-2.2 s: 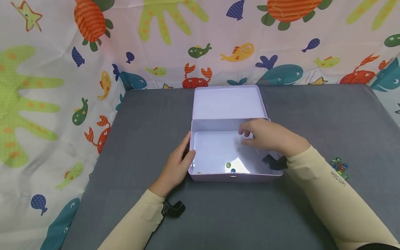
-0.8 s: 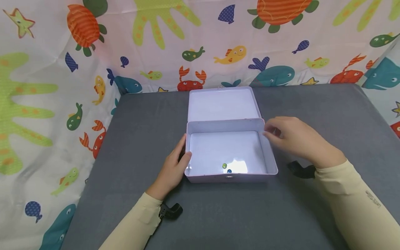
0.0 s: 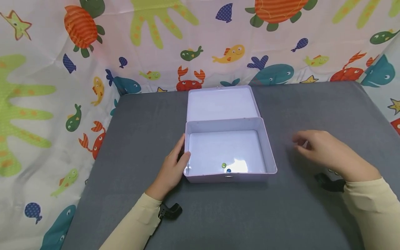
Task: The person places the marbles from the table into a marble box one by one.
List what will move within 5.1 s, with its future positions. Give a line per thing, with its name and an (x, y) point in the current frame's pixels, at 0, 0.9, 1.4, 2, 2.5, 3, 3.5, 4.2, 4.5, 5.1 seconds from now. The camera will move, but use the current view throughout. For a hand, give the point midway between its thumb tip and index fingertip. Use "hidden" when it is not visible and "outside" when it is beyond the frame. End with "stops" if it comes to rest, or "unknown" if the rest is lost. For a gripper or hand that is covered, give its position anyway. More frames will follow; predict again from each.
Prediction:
right hand: (293, 146) (318, 162) (329, 162) (324, 158) (323, 154) (320, 154) (312, 148) (289, 142) (280, 138) (262, 132)

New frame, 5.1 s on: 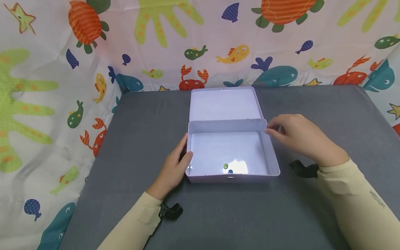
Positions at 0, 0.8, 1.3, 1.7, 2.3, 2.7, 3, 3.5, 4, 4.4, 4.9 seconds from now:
blue glass marble: hidden hidden hidden (230, 146) (206, 157) (206, 157) (206, 157) (206, 157) hidden hidden hidden
right hand: (266, 133) (240, 136) (234, 142) (234, 144) (236, 142) (243, 139) (257, 132) (286, 135) (327, 146) (334, 154) (331, 156)

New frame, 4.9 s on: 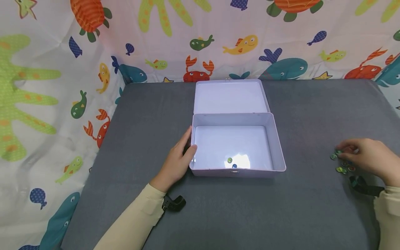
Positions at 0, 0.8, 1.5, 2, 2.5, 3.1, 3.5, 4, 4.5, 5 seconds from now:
green glass marble: (338, 152) (339, 141) (326, 130) (307, 126) (289, 122) (265, 121) (249, 120) (228, 125) (225, 135) (227, 140)
right hand: (340, 154) (340, 144) (324, 132) (305, 128) (287, 124) (263, 124) (249, 124) (233, 129) (232, 137) (235, 137)

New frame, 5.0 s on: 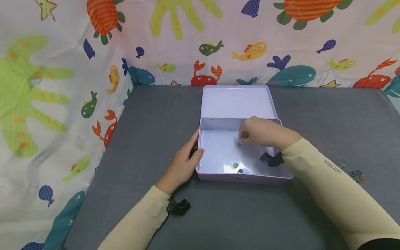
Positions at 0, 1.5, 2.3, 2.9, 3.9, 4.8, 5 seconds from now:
green glass marble: (239, 143) (247, 172) stops
right hand: (242, 141) (258, 138) (284, 136) (308, 146) (344, 165) (342, 164) (338, 162)

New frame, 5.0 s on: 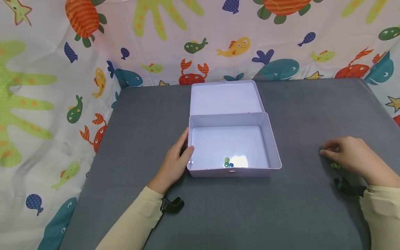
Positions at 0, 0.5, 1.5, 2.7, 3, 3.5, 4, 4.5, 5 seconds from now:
green glass marble: (321, 150) (310, 141) (267, 117) (231, 127) (230, 131) (218, 144) stops
right hand: (323, 151) (309, 143) (265, 121) (231, 131) (232, 134) (232, 133) (236, 131) (246, 129) (263, 128)

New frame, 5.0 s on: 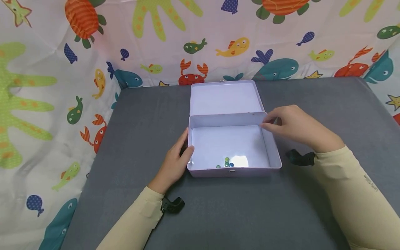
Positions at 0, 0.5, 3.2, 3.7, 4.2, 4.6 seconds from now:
dark blue glass marble: hidden hidden hidden (332, 147) (314, 135) (301, 131)
right hand: (263, 127) (283, 134) unknown

